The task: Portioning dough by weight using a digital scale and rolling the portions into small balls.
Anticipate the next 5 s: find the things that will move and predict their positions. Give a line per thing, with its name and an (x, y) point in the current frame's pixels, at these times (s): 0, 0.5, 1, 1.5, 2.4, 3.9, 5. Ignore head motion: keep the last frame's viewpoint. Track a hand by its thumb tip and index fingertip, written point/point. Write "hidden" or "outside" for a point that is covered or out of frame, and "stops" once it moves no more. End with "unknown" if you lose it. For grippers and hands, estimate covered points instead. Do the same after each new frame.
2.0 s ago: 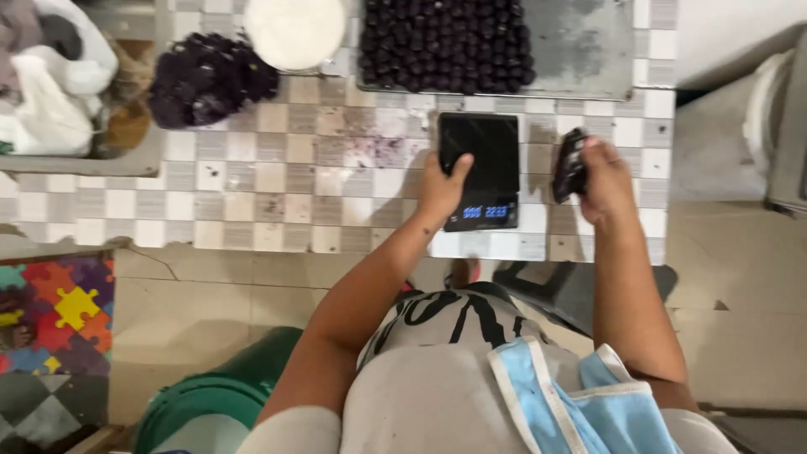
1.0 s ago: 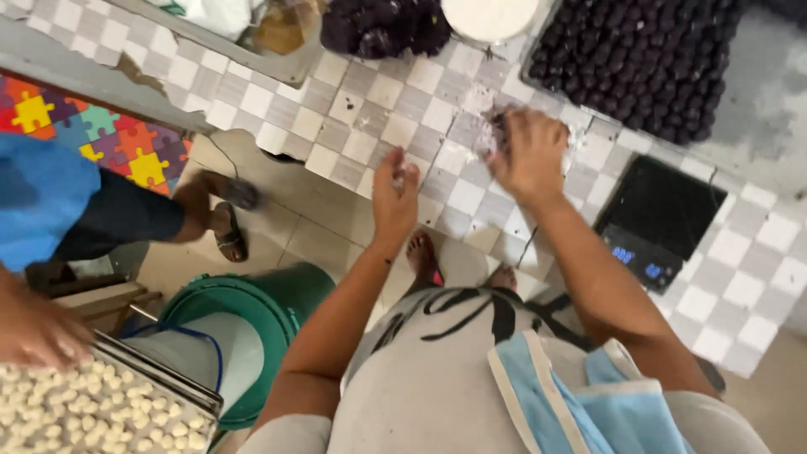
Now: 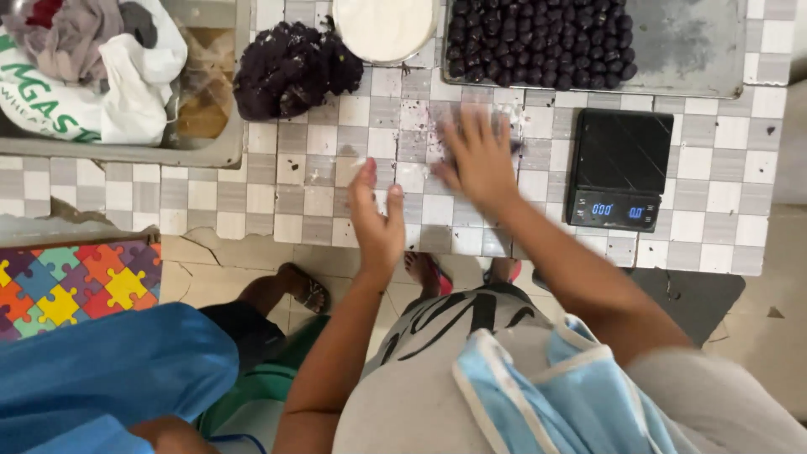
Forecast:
purple dough log: (485, 149) (531, 160) (541, 180) (542, 203) (565, 190) (574, 176) (671, 183)
left hand: (394, 186)/(371, 159) (518, 141)/(499, 102) (516, 184)/(501, 138) (540, 201)/(537, 182) (545, 193)/(532, 181) (511, 180)/(505, 171) (589, 221)/(601, 197)
right hand: (428, 168)/(440, 120) (468, 165)/(477, 126) (505, 199)/(516, 150) (571, 217)/(585, 170) (726, 183)/(720, 175) (513, 187)/(514, 159) (580, 209)/(591, 195)

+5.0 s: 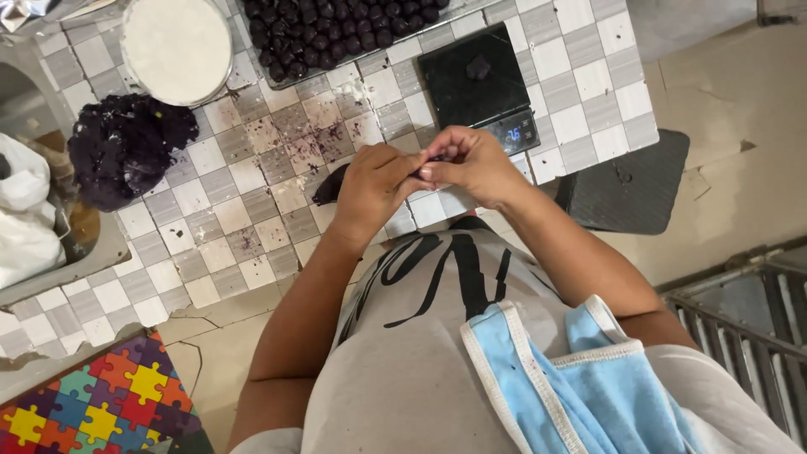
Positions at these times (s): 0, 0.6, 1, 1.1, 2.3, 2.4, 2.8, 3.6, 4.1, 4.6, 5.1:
left hand: (431, 181)/(426, 154) (379, 147)/(371, 130) (365, 155)/(359, 137) (367, 155)/(364, 136) (365, 156)/(368, 147) (377, 157)/(383, 155) (404, 161)/(409, 172) (361, 174)/(359, 145) (374, 158)/(370, 87) (397, 110)/(459, 80) (377, 142)/(358, 115)
right hand: (418, 173)/(425, 153) (547, 16)/(520, 83) (494, 80)/(466, 52) (486, 77)/(470, 56) (448, 116)/(445, 69) (443, 112)/(447, 96) (402, 173)/(398, 140) (486, 80)/(483, 49) (399, 155)/(486, 56) (443, 182)/(387, 151) (453, 11)/outside

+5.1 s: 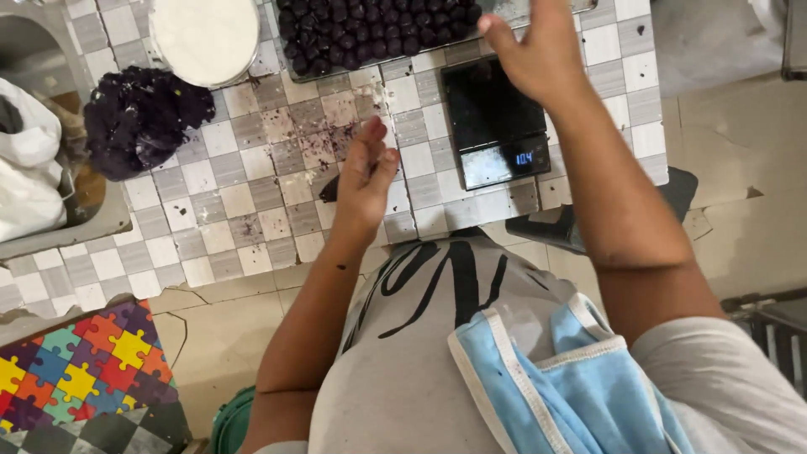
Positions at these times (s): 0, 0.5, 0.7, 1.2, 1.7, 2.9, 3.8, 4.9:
purple dough log: (335, 188) (335, 188) (335, 188) (369, 181) (360, 176) (345, 191) (345, 191) (360, 180)
small purple dough portion: hidden (428, 147) (448, 136) (502, 107) (502, 107) hidden hidden hidden
left hand: (390, 152)/(376, 121) (436, 143)/(431, 141) (430, 152)/(427, 151) (389, 201)/(375, 161) (381, 187)/(370, 165) (437, 87)/(504, 82) (427, 138)/(421, 134) (371, 191)/(362, 169)
right hand: (482, 32)/outside (430, 156)/(428, 137) (442, 155)/(438, 141) (389, 192)/(380, 154) (407, 156)/(397, 144) (496, 132)/(521, 69) (412, 148)/(403, 127) (392, 180)/(388, 171)

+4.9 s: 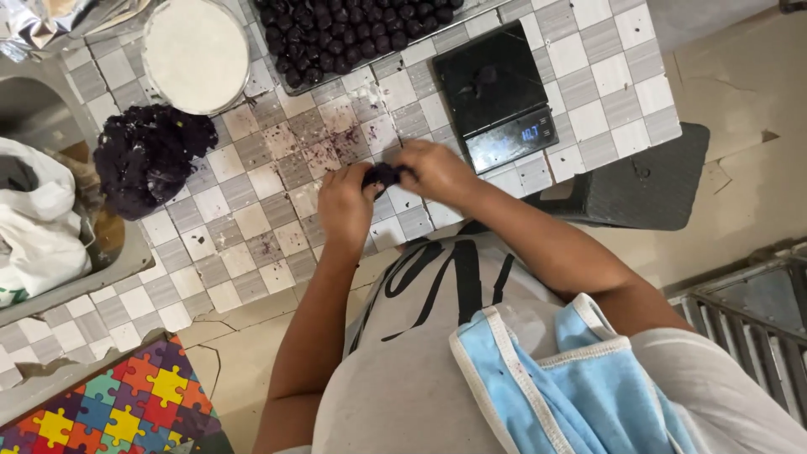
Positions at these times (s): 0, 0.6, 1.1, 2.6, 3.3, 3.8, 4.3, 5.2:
purple dough log: (368, 179) (366, 183) (364, 187) (364, 187) (364, 187) (368, 191) (380, 186) (405, 183)
small purple dough portion: (485, 77) (485, 77) (483, 95) hidden hidden hidden hidden hidden
small purple dough portion: hidden hidden hidden hidden hidden (588, 32) (579, 30) (491, 84)
left hand: (380, 189)/(368, 169) (401, 145)/(398, 134) (486, 93)/(473, 83) (403, 142)/(395, 140) (423, 146)/(408, 146) (391, 190)/(382, 179) (383, 165)/(387, 167) (502, 128)/(486, 116)
right hand: (400, 175)/(395, 166) (415, 149)/(407, 123) (489, 105)/(484, 83) (452, 108)/(433, 70) (425, 137)/(415, 133) (589, 42)/(592, 18) (587, 34)/(585, 19) (494, 140)/(491, 125)

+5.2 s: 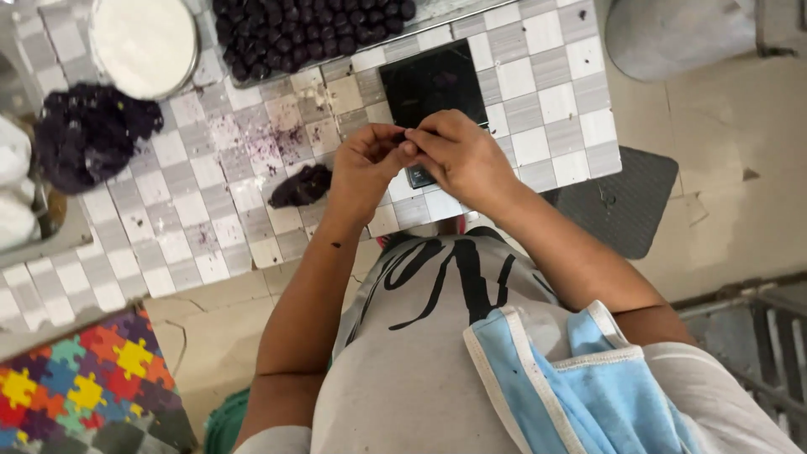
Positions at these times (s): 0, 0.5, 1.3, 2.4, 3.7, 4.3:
small purple dough portion: (444, 81) (444, 81) (444, 81) (361, 131) hidden hidden
left hand: (416, 146)/(406, 132) (307, 152)/(308, 142) (292, 148)/(304, 130) (296, 140)/(345, 117) (289, 135)/(273, 81) (315, 162)/(311, 166)
right hand: (409, 157)/(406, 141) (418, 100)/(410, 84) (359, 178)/(323, 141) (410, 129)/(394, 102) (411, 66)/(357, 71) (411, 131)/(396, 111)

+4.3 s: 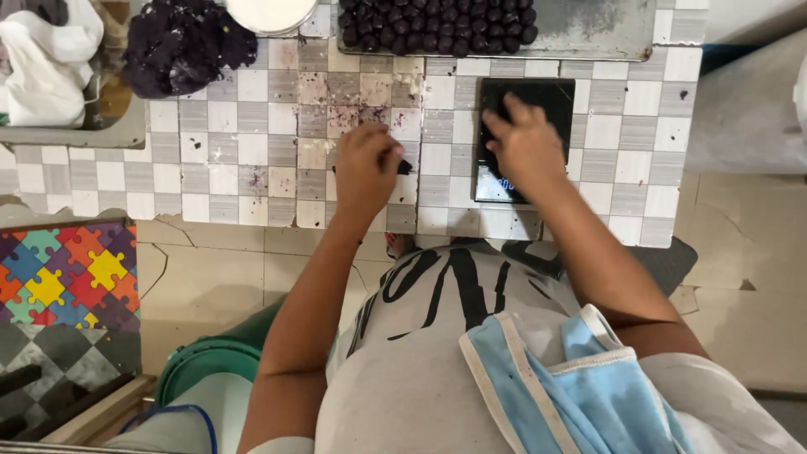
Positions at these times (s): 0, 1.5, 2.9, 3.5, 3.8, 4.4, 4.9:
purple dough log: (376, 166) (372, 170) (350, 171) (350, 171) (350, 171) (367, 167) (370, 172)
left hand: (402, 144)/(397, 146) (380, 179)/(379, 162) (481, 13)/outside (518, 151)/(512, 142) (442, 135)/(437, 129) (369, 179)/(365, 157) (427, 185)/(428, 144)
right hand: (494, 144)/(488, 120) (397, 176)/(395, 165) (583, 35)/(607, 16) (500, 157)/(509, 140) (517, 141)/(529, 120) (382, 179)/(380, 161) (409, 168)/(410, 148)

